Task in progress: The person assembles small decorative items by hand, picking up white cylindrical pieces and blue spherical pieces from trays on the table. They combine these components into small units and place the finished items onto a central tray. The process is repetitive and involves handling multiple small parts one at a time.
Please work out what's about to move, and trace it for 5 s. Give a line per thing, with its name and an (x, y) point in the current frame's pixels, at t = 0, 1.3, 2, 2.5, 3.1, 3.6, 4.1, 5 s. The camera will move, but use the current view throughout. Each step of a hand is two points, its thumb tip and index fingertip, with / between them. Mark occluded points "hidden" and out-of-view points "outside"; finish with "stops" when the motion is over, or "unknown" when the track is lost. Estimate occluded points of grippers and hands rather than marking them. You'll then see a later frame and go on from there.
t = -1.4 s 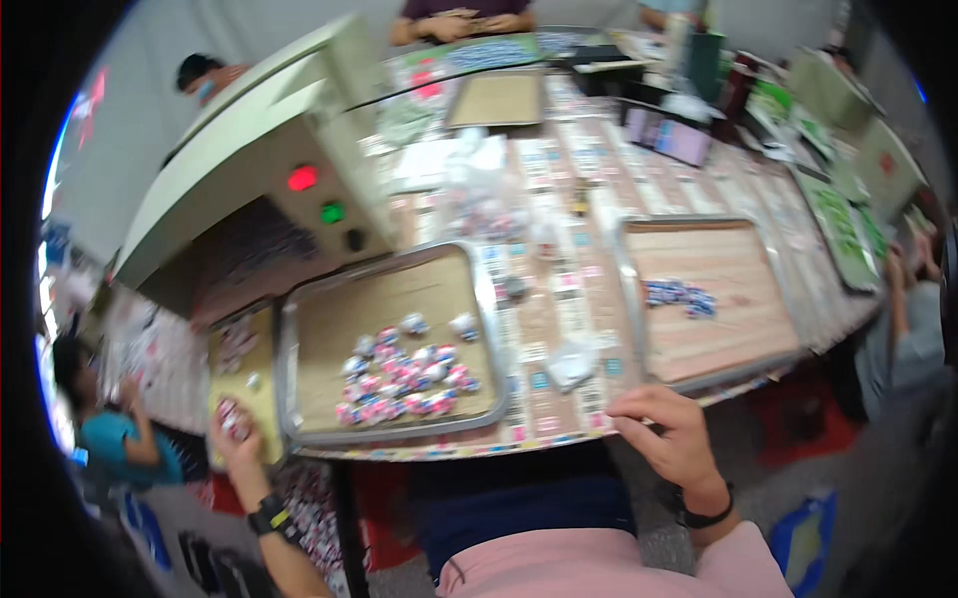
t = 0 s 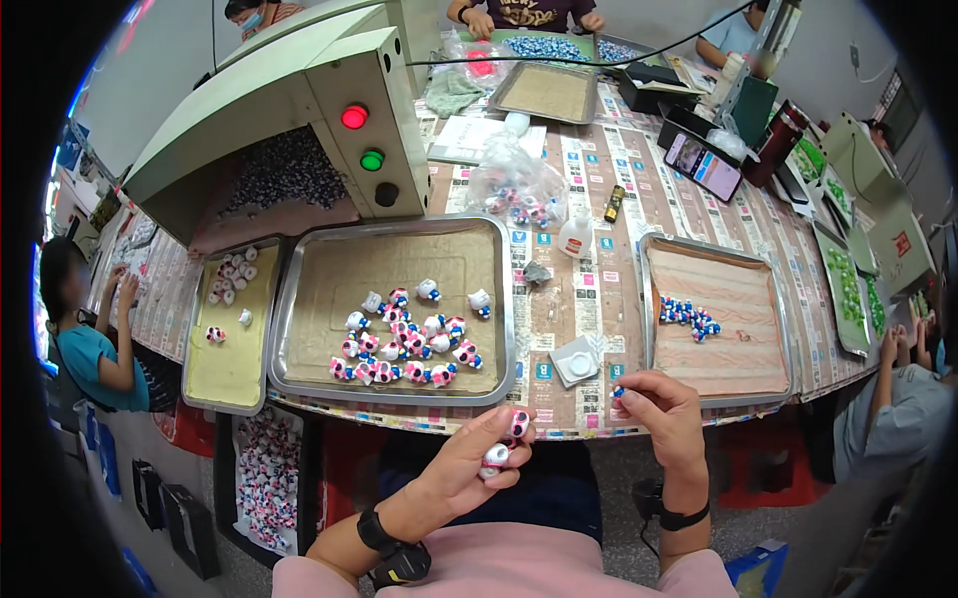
white and pink toy head: (519, 425) (538, 428) (532, 431) (469, 366) (458, 369) stops
white and pink toy head: hidden hidden hidden hidden (475, 436) (524, 438) (524, 449) (540, 432)
small blue toy body: (618, 393) (554, 423) (547, 434) (511, 405) (472, 371) stops
small blue toy body: hidden hidden hidden hidden (714, 335) (625, 385) (585, 365) (559, 428)
left hand: (500, 408)/(531, 412) (521, 430)/(538, 417) (521, 433)/(531, 421) (463, 380)/(460, 363) (456, 399)/(490, 437) (508, 427)/(534, 421) (520, 450)/(533, 431) (532, 441)/(544, 418)
right hand: (625, 398)/(619, 381) (564, 432)/(563, 413) (558, 443)/(557, 424) (717, 358)/(721, 337) (714, 344)/(716, 327) (625, 395)/(622, 374) (593, 372)/(591, 357) (568, 430)/(561, 411)

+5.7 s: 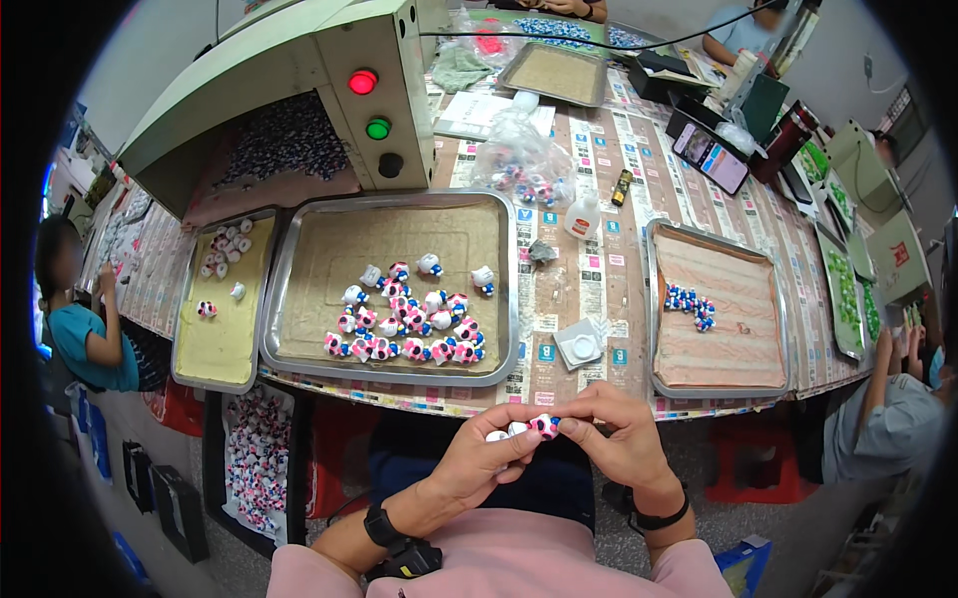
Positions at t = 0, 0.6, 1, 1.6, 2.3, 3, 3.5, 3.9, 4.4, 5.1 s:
white and pink toy head: (542, 428) (476, 343) (481, 332) stops
white and pink toy head: hidden hidden hidden (512, 407) (527, 413) (532, 410) (539, 416) (541, 427) (461, 366) (461, 347)
small blue toy body: (555, 425) (491, 341) (492, 326) stops
small blue toy body: hidden hidden (704, 320) (675, 353) (604, 350) (580, 363) (555, 414) (555, 425) (473, 367) (474, 356)
left hand: (535, 434)/(545, 414) (476, 353)/(477, 334) (474, 350)/(471, 323) (503, 402)/(525, 383) (520, 413)/(537, 390) (521, 412)/(543, 395) (533, 424)/(546, 400) (538, 431)/(547, 412) (463, 377)/(463, 352) (481, 398)/(499, 393)
right hand: (563, 426)/(554, 405) (663, 366)/(663, 351) (706, 337)/(709, 319) (678, 361)/(675, 347) (608, 359)/(607, 339) (587, 375)/(585, 358) (561, 424)/(557, 405) (562, 431)/(557, 413) (667, 350)/(668, 332) (683, 334)/(683, 318)

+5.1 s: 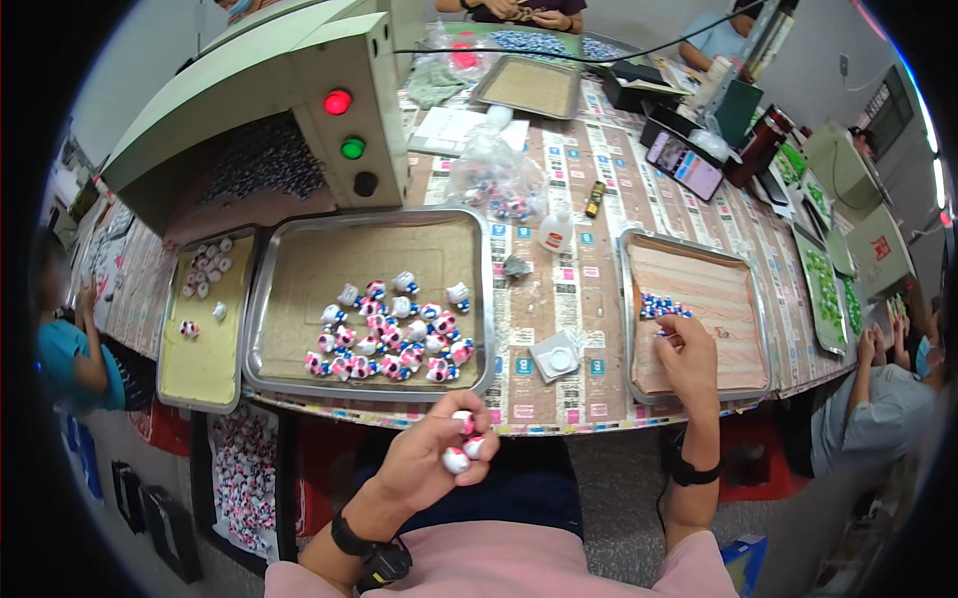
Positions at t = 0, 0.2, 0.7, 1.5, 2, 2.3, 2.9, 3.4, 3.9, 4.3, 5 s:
white and pink toy head: (464, 423) (479, 424) (494, 436) (516, 427) (516, 431) (518, 436) (453, 389) (421, 314) hidden hidden hidden
white and pink toy head: hidden hidden hidden hidden hidden hidden hidden hidden (417, 388) (471, 429) (510, 433)
white and pink toy head: hidden hidden hidden hidden hidden hidden hidden hidden hidden (444, 465) (468, 473)
small blue toy body: (660, 332) (632, 361) (574, 356) (541, 417) (530, 430) (530, 435) (468, 394) (434, 322) hidden hidden hidden
small blue toy body: hidden hidden hidden hidden hidden hidden hidden hidden hidden (664, 325) (592, 384)
left hand: (460, 413)/(477, 408) (469, 416)/(496, 411) (485, 427)/(508, 410) (499, 427)/(521, 415) (506, 435)/(517, 419) (509, 440)/(515, 426) (454, 396)/(449, 375) (425, 339)/(424, 325) (424, 406)/(420, 372) (463, 428)/(487, 411) (498, 435)/(518, 410)
right hand: (661, 340)/(661, 325) (636, 368)/(633, 355) (582, 363)/(578, 350) (552, 419)/(543, 401) (538, 437)/(533, 419) (538, 440)/(532, 422) (567, 418)/(562, 393) (647, 369)/(646, 352) (667, 328)/(666, 312) (661, 335)/(660, 319) (591, 391)/(585, 376)

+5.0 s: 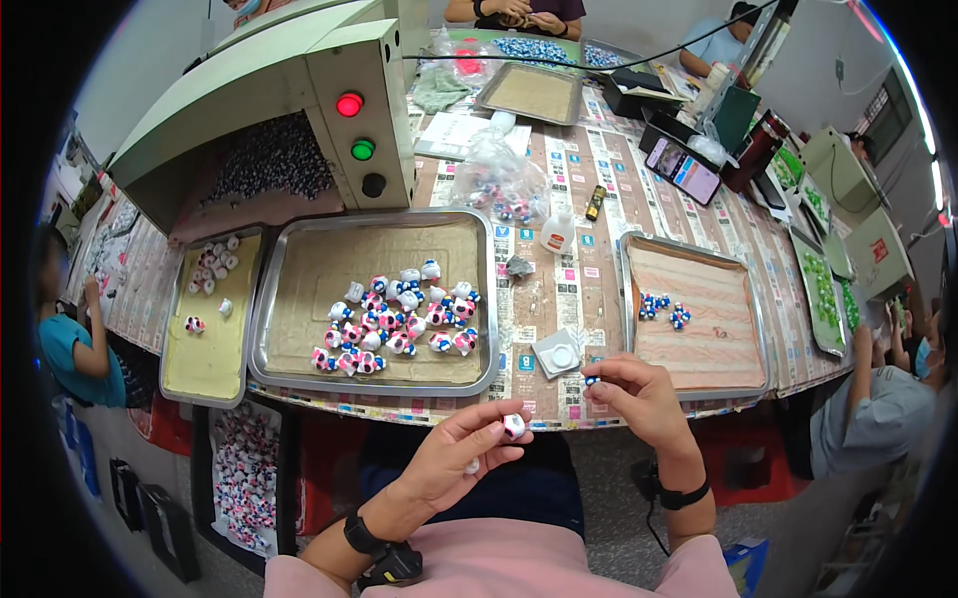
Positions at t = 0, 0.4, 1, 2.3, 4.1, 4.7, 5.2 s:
white and pink toy head: (513, 428) (512, 430) (513, 425) (522, 435) hidden (412, 365) (412, 365)
white and pink toy head: (472, 466) (473, 468) hidden hidden (415, 398) (488, 426) (496, 429)
small blue toy body: (593, 381) (572, 354) (563, 359) (538, 430) hidden (421, 359) (421, 359)
small blue toy body: hidden hidden hidden hidden (675, 324) (609, 368) (567, 354)
left hand: (501, 429)/(521, 405) (502, 432)/(517, 411) (505, 429)/(517, 408) (519, 442)/(525, 419) (427, 401)/(428, 365) (486, 424)/(502, 410) (494, 431)/(507, 411)
right hand: (592, 388)/(586, 374) (578, 364)/(575, 349) (574, 367)/(571, 353) (544, 435)/(538, 418) (675, 332)/(678, 324) (613, 374)/(606, 359) (571, 360)/(568, 347)

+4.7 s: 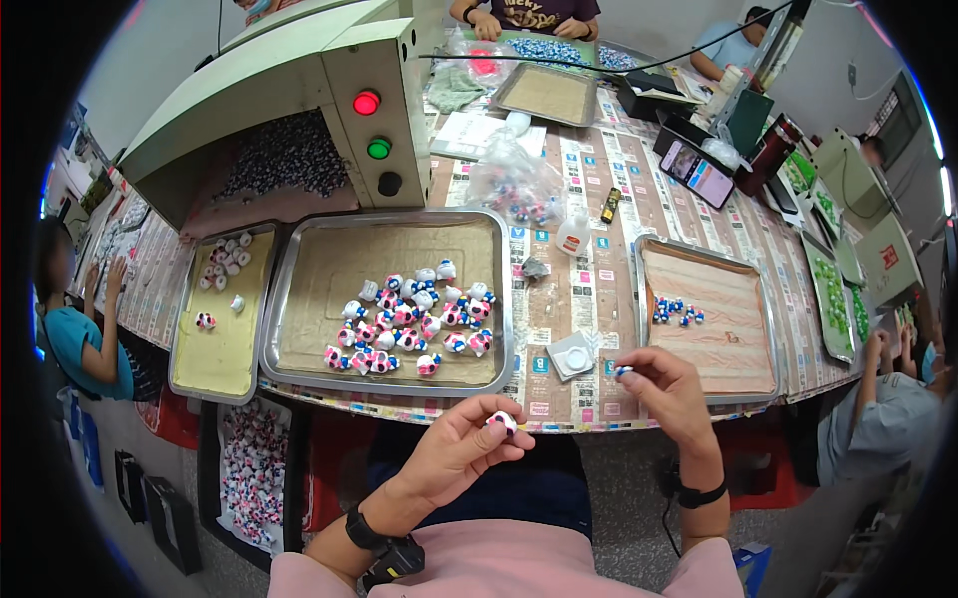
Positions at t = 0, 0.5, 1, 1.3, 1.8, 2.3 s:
white and pink toy head: (503, 426) (510, 429) (528, 423) (532, 422) (533, 432) (493, 398)
small blue toy body: (623, 371) (581, 356) (566, 382) (551, 420) (547, 432) (509, 397)
left hand: (500, 424)/(517, 411) (508, 432)/(521, 412) (520, 427)/(533, 405) (523, 429)/(536, 406) (530, 438)/(539, 418) (497, 410)/(495, 386)
right hand: (627, 377)/(621, 361) (586, 362)/(583, 349) (577, 388)/(575, 376) (561, 426)/(557, 408) (555, 437)/(552, 420) (547, 427)/(546, 405)

